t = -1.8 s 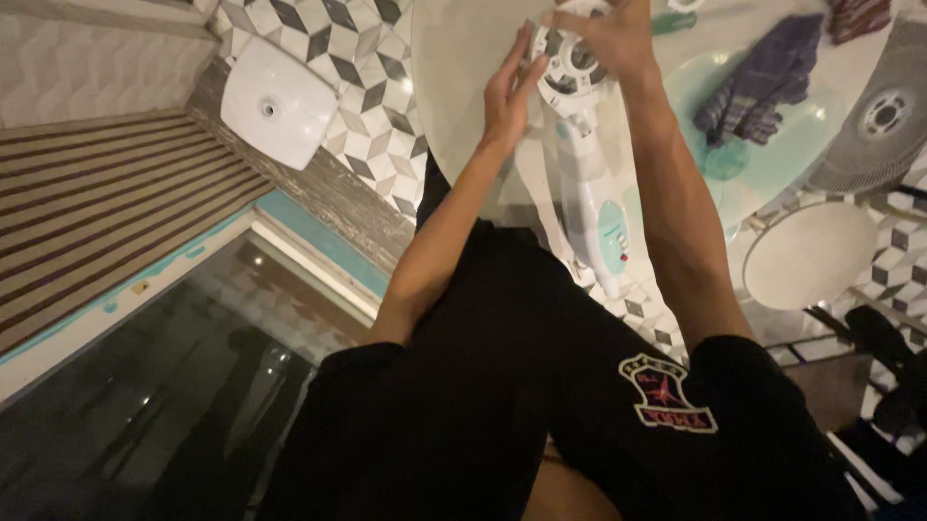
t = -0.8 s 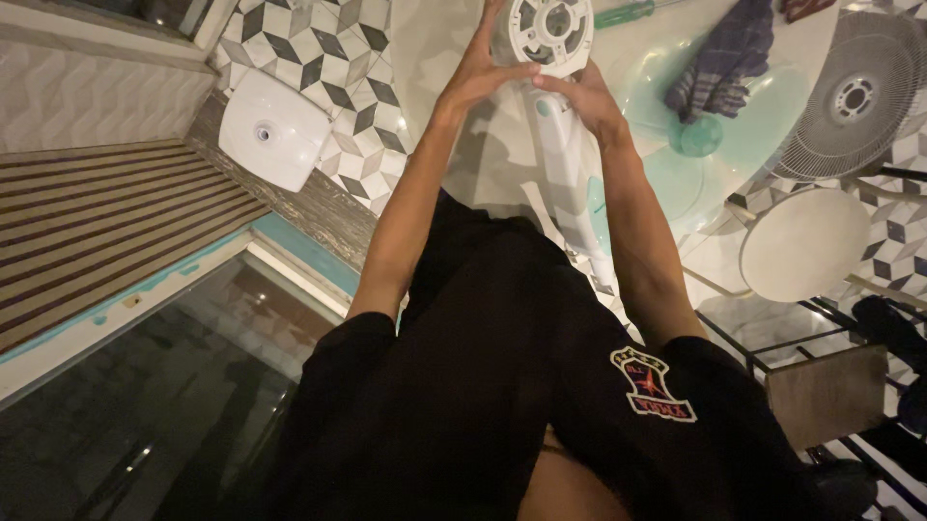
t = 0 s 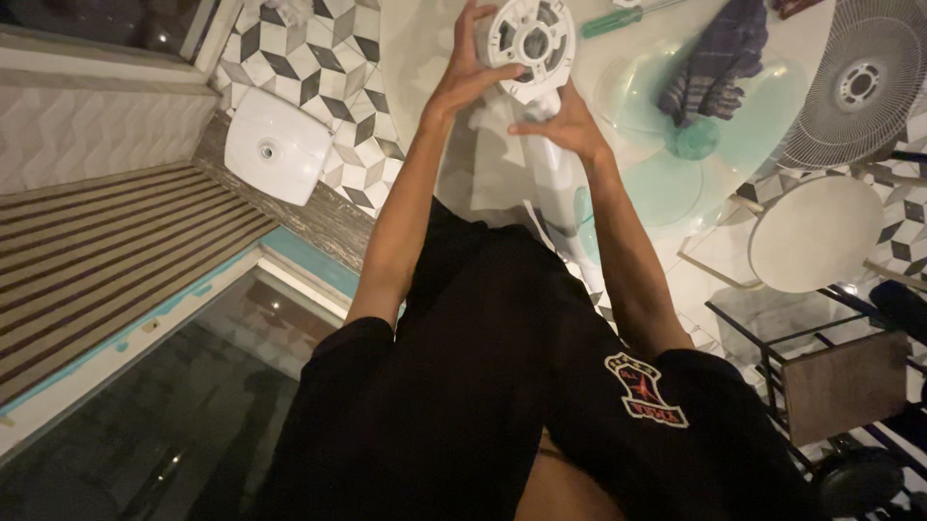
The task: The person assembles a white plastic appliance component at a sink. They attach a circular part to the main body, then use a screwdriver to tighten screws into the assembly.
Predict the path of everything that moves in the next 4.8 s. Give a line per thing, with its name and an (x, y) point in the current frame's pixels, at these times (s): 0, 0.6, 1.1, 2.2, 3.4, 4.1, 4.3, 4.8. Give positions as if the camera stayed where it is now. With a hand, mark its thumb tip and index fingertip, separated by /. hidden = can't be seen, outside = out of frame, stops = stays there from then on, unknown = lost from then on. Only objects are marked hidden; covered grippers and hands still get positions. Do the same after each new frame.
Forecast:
white fan body with teal control panel: (550, 156) (536, 129) (524, 129) (548, 135) (532, 153) (523, 153) (528, 155) (522, 135)
round white slotted motor cover: (532, 46) (506, 29) (498, 36) (518, 27) (502, 38) (500, 46) (503, 41) (503, 39)
left hand: (520, 75)/(491, 2) (506, 66)/outside (493, 69)/outside (498, 77)/outside (483, 95)/outside (484, 105)/outside (497, 102)/outside (499, 102)/outside
right hand: (514, 127)/(539, 64) (518, 150)/(544, 114) (512, 156)/(537, 116) (533, 168)/(577, 136) (475, 366)/(456, 337) (542, 250)/(534, 189) (519, 125)/(547, 55) (503, 144)/(530, 110)

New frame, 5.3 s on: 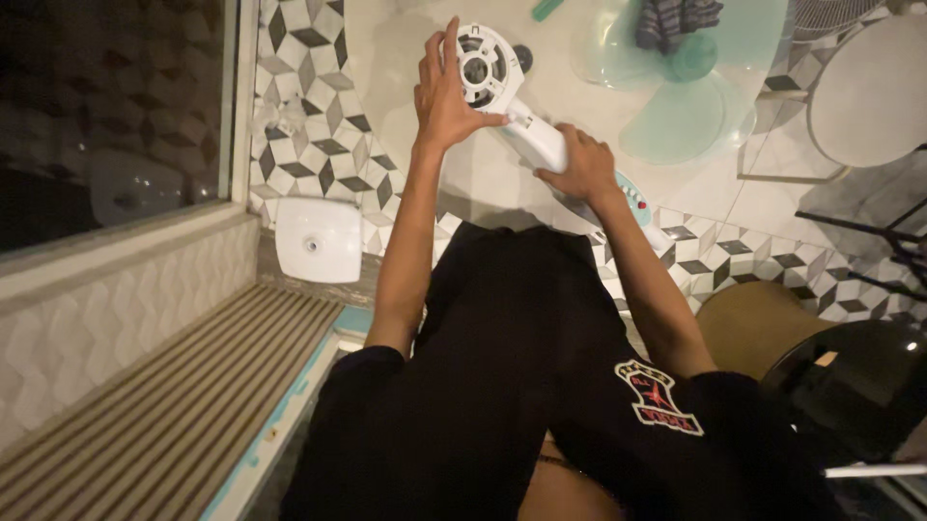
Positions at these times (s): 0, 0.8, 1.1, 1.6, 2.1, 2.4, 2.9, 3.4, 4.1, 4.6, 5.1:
white fan body with teal control panel: (540, 143) (552, 145) (572, 173) (566, 214) (539, 212) (530, 180) (501, 157) (496, 162) (496, 157) stops
round white slotted motor cover: (482, 69) (482, 56) (494, 91) (491, 146) (479, 132) (473, 94) (444, 81) stops
left hand: (503, 125)/(452, 18) (515, 87)/(457, 13) (528, 120)/(471, 45) (528, 176)/(471, 101) (510, 165)/(458, 86) (502, 125)/(447, 48) (477, 107)/(411, 47) (474, 120)/(412, 53) (475, 118)/(411, 56) (476, 111)/(409, 52) (474, 113)/(413, 45)
right hand: (538, 175)/(558, 125) (640, 16)/(647, 1) outside outside outside (575, 40)/(579, 37) (494, 87)/(494, 80) (467, 74)/(469, 69) (450, 83)/(443, 70) (452, 70)/(447, 68) (454, 70)/(461, 54)

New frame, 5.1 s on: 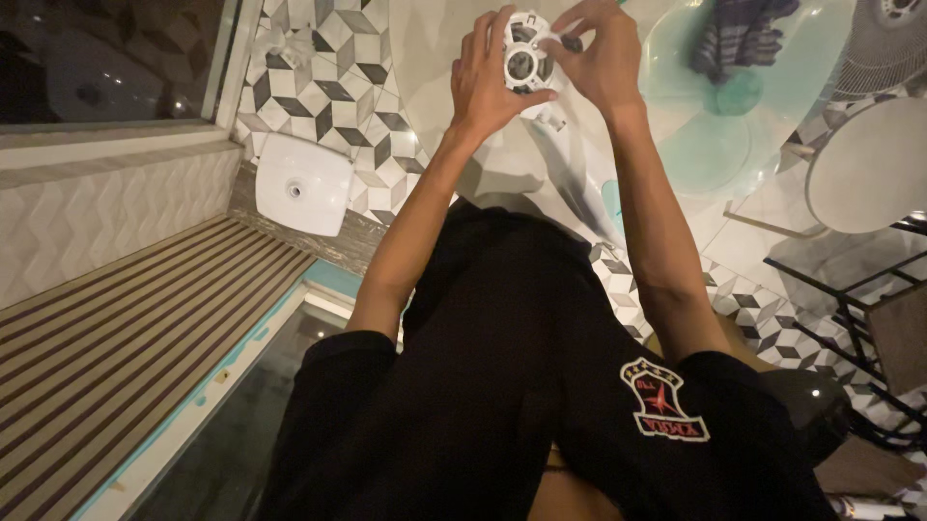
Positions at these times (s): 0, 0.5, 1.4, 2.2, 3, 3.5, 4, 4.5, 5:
white fan body with teal control panel: (559, 148) (565, 150) (585, 149) (573, 159) (567, 160) stops
green-handled screwdriver: hidden hidden outside (658, 64) (600, 103) (598, 82) (566, 42) (572, 35) (576, 32)
right hand: (547, 45)/(561, 30) (537, 44)/(557, 21) outside/(621, 0) (684, 108)/(689, 92) (628, 122)/(631, 106) (613, 94)/(630, 76) (555, 48)/(556, 32) (549, 39)/(556, 25) (557, 35)/(566, 24)

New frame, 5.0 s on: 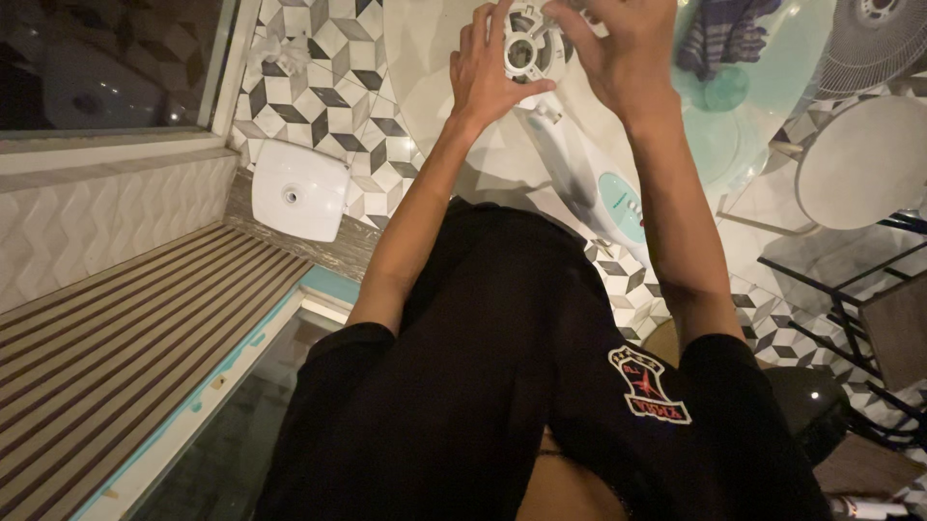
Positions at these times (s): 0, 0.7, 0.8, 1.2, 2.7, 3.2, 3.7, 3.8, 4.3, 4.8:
green-handled screwdriver: (574, 4) outside (569, 3) outside outside outside outside outside outside (581, 5)
left hand: (549, 89)/outside (550, 87)/outside (550, 87)/outside (551, 87)/outside (551, 86)/outside (552, 84)/outside (537, 79)/outside (516, 75)/outside outside outside/(515, 0)
right hand: (555, 13)/(564, 2) (557, 10)/outside (554, 14)/outside (545, 14)/outside outside outside outside outside (565, 10)/outside (590, 11)/outside

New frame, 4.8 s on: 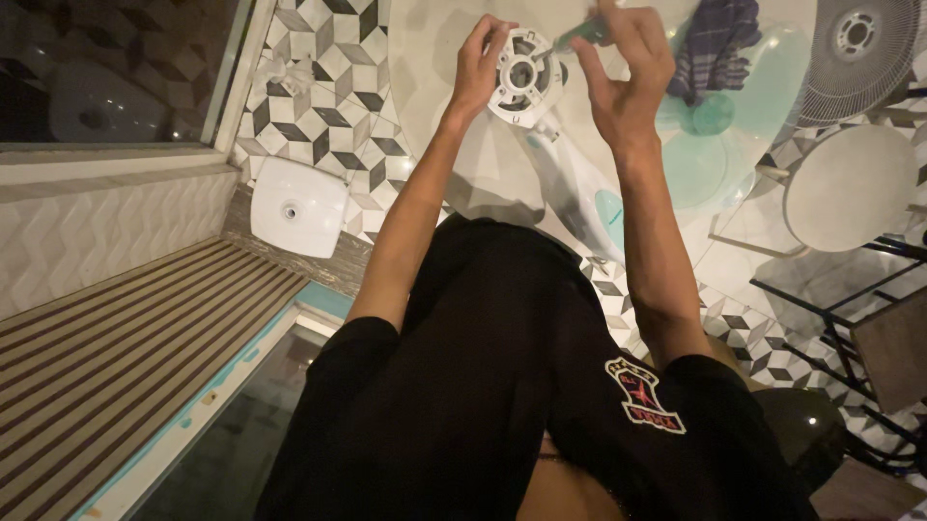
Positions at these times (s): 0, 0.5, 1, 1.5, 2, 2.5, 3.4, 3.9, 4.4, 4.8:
round white slotted motor cover: (524, 74) (522, 75) (522, 73) (521, 78) (513, 87) (499, 78) (506, 64) stops
green-handled screwdriver: (569, 39) (571, 42) (577, 38) (571, 44) (601, 39) (596, 106) (543, 73) stops
left hand: (504, 26)/(510, 35) (502, 26)/(511, 32) (509, 32)/(511, 34) (509, 70)/(519, 60) (522, 117)/(520, 70) (509, 106)/(506, 59) (517, 90)/(513, 39) (508, 93)/(495, 18) (503, 83)/(488, 19) (508, 94)/(477, 29)
right hand: (578, 45)/outside (574, 44)/(588, 8) (577, 36)/(601, 13) (572, 39)/(598, 16) (661, 20)/outside (488, 96)/(488, 84) (514, 67)/(509, 57) stops

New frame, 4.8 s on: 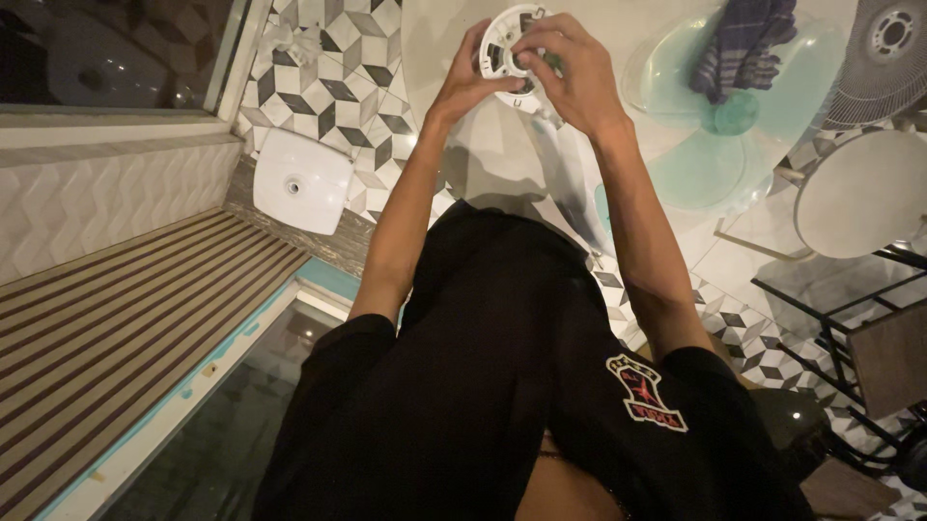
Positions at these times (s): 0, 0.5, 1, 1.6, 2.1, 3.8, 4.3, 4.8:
white fan body with teal control panel: (559, 156) (561, 154) (560, 145) (563, 151) (563, 151) (569, 147) (568, 141) (567, 138)
green-handled screwdriver: (553, 62) (552, 65) (551, 64) (556, 60) (558, 58) (629, 52) (617, 9) (583, 4)
left hand: (521, 85)/(494, 13) (522, 77)/(491, 6) (520, 67)/outside (531, 83)/(533, 27) (532, 76)/(526, 29) (521, 72)/(517, 50) (524, 70)/(523, 58) (524, 70)/(523, 56)
right hand: (521, 60)/(519, 46) (525, 77)/(513, 43) (517, 61)/(521, 48) (523, 57)/(531, 37) (525, 57)/(531, 41) (639, 30)/(646, 11) outside outside

